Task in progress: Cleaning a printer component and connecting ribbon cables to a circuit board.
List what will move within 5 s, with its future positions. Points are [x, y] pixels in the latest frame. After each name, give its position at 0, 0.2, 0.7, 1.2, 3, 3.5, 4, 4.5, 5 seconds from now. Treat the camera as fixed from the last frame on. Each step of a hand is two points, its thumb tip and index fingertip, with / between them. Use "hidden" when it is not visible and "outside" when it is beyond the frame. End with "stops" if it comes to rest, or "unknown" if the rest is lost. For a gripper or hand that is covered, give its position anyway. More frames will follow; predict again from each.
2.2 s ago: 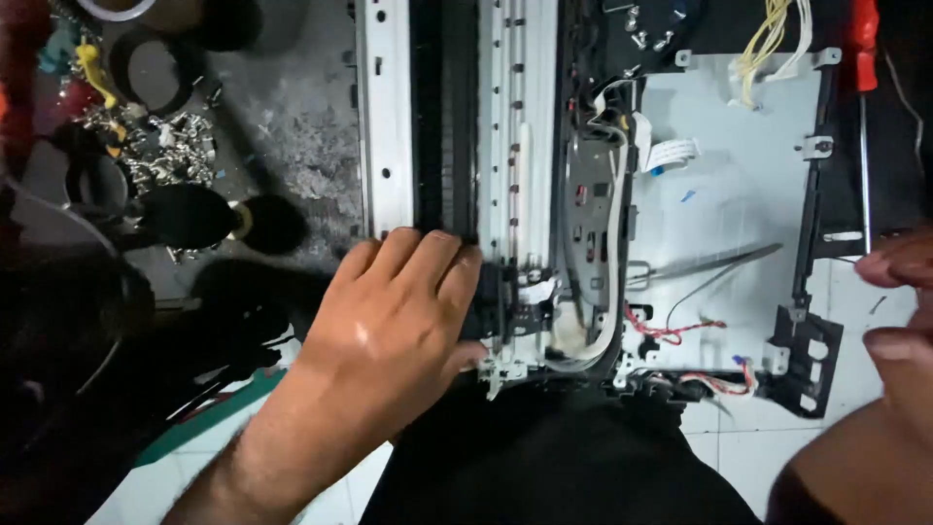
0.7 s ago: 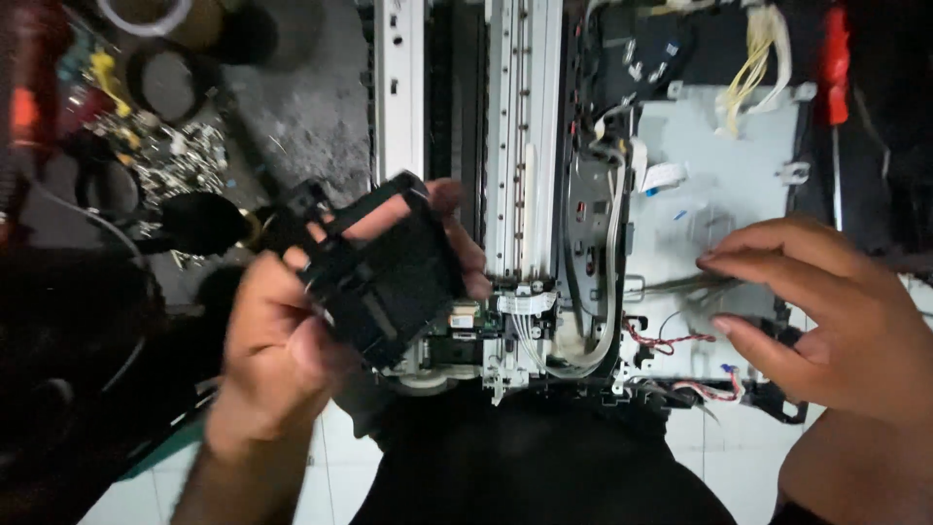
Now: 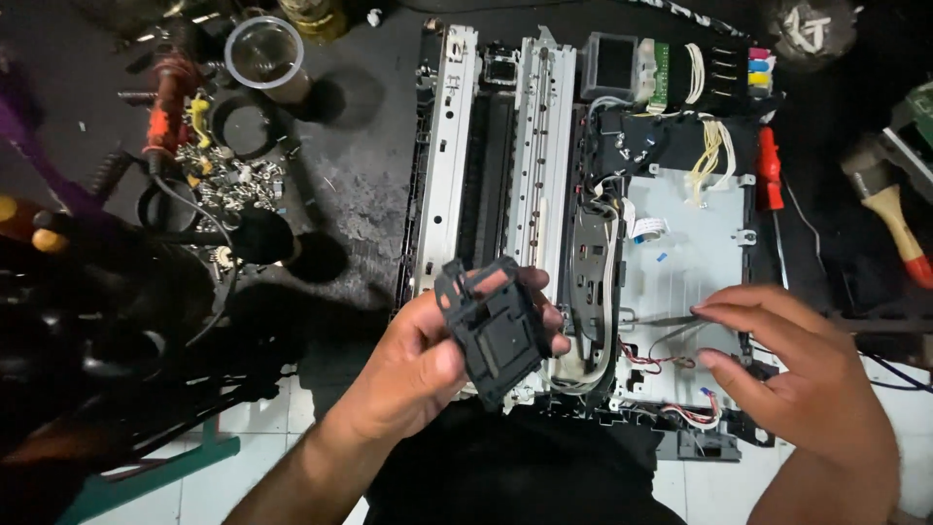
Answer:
black plastic cover: [496, 332] [488, 345] [476, 334] [472, 327] hidden hidden hidden [566, 406] [581, 412]
crumpled white tissue: hidden hidden hidden hidden hidden hidden hidden [776, 72] [828, 72]
left hand: [454, 354]/[523, 283] [465, 399]/[519, 305] [440, 353]/[500, 291] [431, 334]/[499, 293] unknown
right hand: [702, 356]/[701, 315] [691, 359]/[688, 318] [681, 352]/[675, 317] [677, 354]/[671, 319] [764, 338]/[742, 293] [823, 367]/[797, 344] [854, 234]/[877, 254] [785, 117]/[765, 111] [835, 76]/[845, 67]

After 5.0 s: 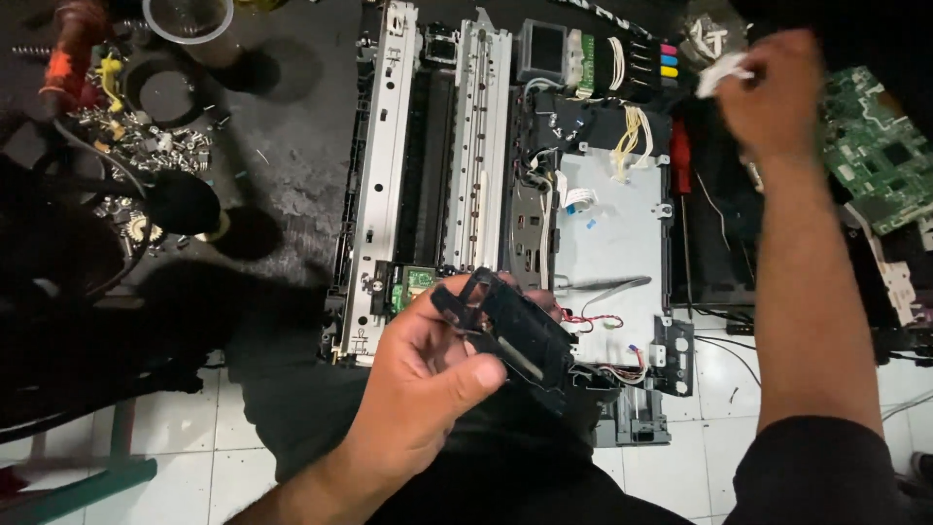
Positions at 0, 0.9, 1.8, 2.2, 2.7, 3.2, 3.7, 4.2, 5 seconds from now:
black plastic cover: [513, 334] [533, 330] [552, 319] [556, 311] [590, 345] [574, 339] [588, 322] [594, 325] [581, 310]
crumpled white tissue: [725, 73] [580, 308] [636, 298] [607, 320] [632, 335] [640, 304] [643, 361] [647, 363] [711, 330]
left hand: [499, 361]/[509, 293] [574, 383]/[540, 284] [546, 346]/[542, 279] [574, 341]/[571, 292] [587, 348]/[589, 314] [570, 345]/[556, 297] [599, 353]/[571, 280] [607, 361]/[579, 289] [592, 342]/[556, 258]
right hand: [730, 77]/[737, 68] [558, 316]/[566, 294] [611, 299]/[625, 285] [592, 311]/[613, 318] [620, 325]/[632, 333] [621, 293]/[612, 284] [616, 336]/[633, 336] [656, 339]/[651, 345] [693, 327]/[691, 322]

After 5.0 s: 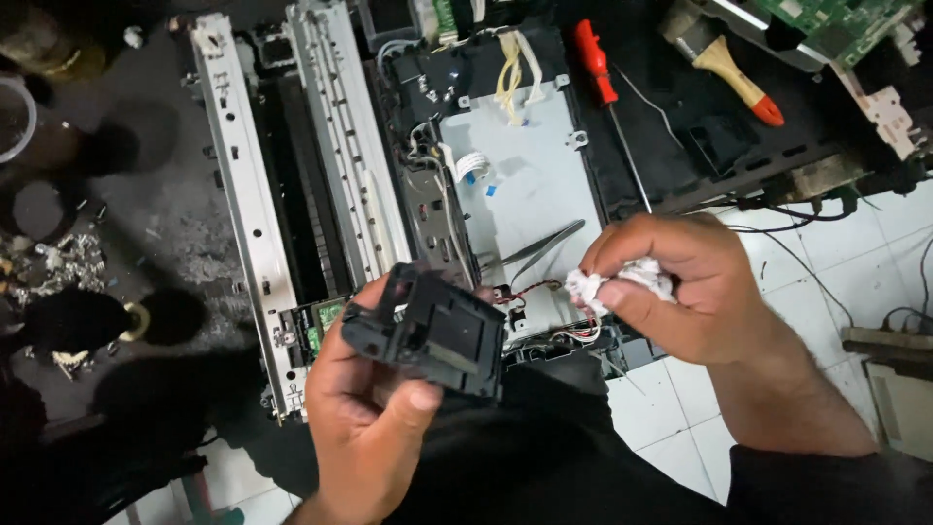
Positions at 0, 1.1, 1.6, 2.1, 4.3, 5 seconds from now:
black plastic cover: [434, 334] [445, 323] [494, 332] [489, 350] hidden hidden
crumpled white tissue: [618, 284] [610, 305] [579, 281] [617, 250] [708, 90] [548, 147]
left hand: [429, 383]/[410, 273] [430, 377]/[405, 269] [516, 389]/[458, 285] [523, 410]/[467, 302] [232, 395]/[198, 349] [219, 444]/[186, 410]
right hand: [597, 288]/[596, 281] [593, 304]/[584, 296] [572, 264]/[570, 259] [606, 254]/[600, 223] [694, 95]/[676, 51] [551, 169]/[526, 104]

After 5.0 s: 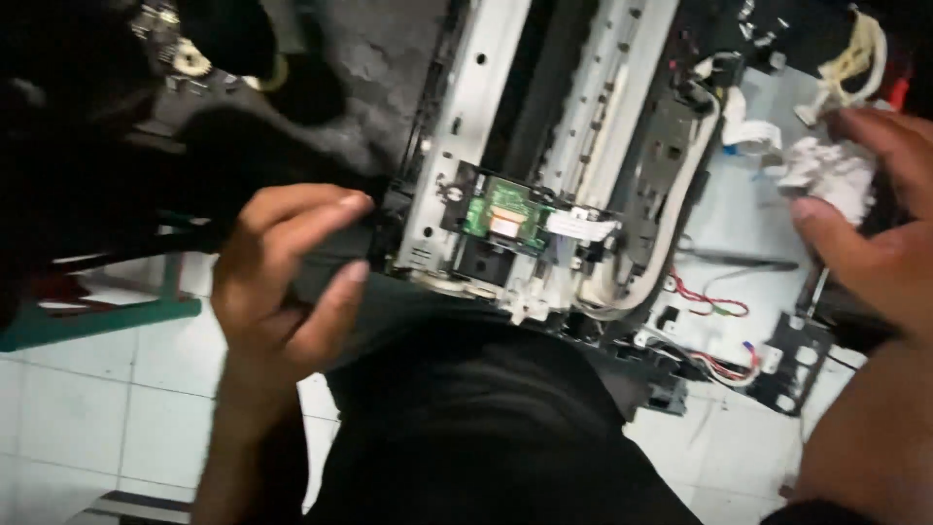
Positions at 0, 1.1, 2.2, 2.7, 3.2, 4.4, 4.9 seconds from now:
metal tweezers: [736, 261] [736, 261] [736, 261] [736, 261] [736, 261] outside [903, 264]
printer carriage with green circuit board: [504, 211] [504, 211] [504, 211] [504, 211] [504, 211] [510, 215] [544, 142]
left hand: [360, 263]/[350, 208] [504, 320]/[482, 334] [489, 297]/[488, 333] [433, 368]/[421, 364] [346, 308]/[344, 284] [482, 245]/[514, 184] [492, 139]/[522, 121]
right hand: [803, 198]/[846, 115] [541, 323]/[541, 313] [544, 298]/[555, 309] [674, 289]/[640, 274] [769, 300]/[783, 245] outside [811, 244]/[836, 237]

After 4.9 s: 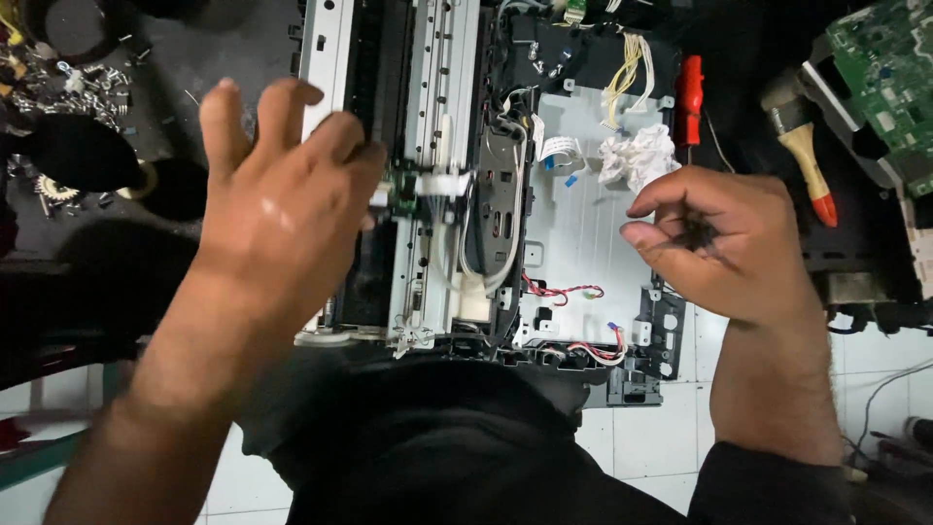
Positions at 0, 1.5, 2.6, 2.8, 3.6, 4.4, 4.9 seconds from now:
metal tweezers: [688, 227] [634, 196] [618, 230] [621, 229] [599, 226] [610, 232] [602, 227]
printer carriage with green circuit board: [388, 193] [368, 206] stops
left hand: [336, 201]/[359, 180] [265, 353]/[250, 290] [277, 386]/[282, 328] [280, 376]/[283, 321] [285, 365]/[286, 325] [285, 366]/[288, 326] [282, 374]/[288, 330]
right hand: [625, 227]/[638, 217] [590, 217]/[599, 177] [606, 237]/[594, 228] [606, 234]/[597, 227] [582, 236]/[584, 201] [588, 232]/[577, 221] [576, 230]/[573, 233]

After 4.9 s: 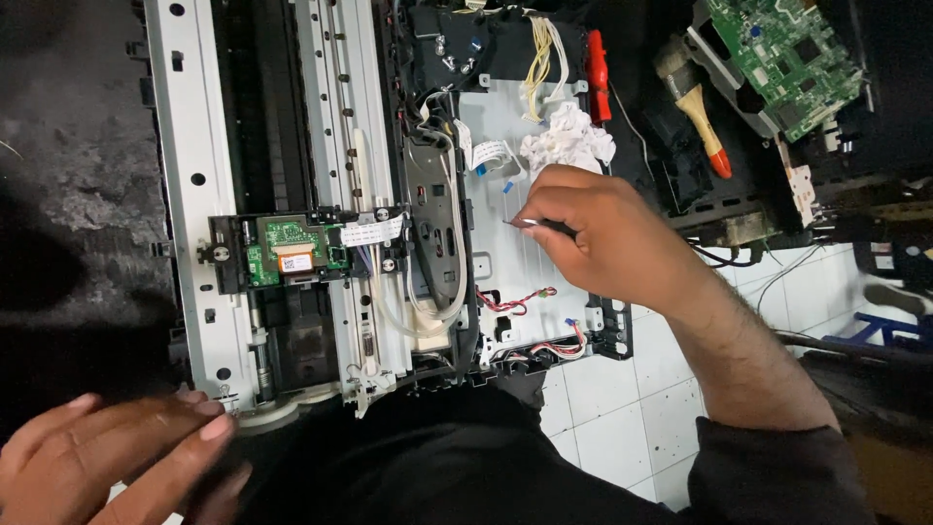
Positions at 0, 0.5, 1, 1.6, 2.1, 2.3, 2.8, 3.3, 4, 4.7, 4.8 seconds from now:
metal tweezers: [551, 226] [547, 227] [554, 227] hidden hidden hidden [604, 327] [622, 376] [651, 498] [574, 456] [553, 459]
left hand: [232, 463]/[229, 417] [224, 478]/[221, 443] [243, 471]/[236, 427] [242, 466]/[237, 429] [244, 479]/[240, 428] [240, 484]/[240, 428] [372, 449]/[344, 406] [569, 451]/[534, 412] [547, 521]/[538, 519] outside/[483, 490] [447, 519]/[466, 487]
right hand: [525, 231]/[521, 235] [542, 230]/[511, 213] [518, 233]/[520, 209] [534, 232]/[508, 222] [527, 229]/[518, 233] [526, 227]/[531, 248] [537, 289]/[532, 303] [539, 395]/[548, 396] [546, 476]/[570, 490] [510, 474]/[504, 457] [485, 467]/[489, 458]

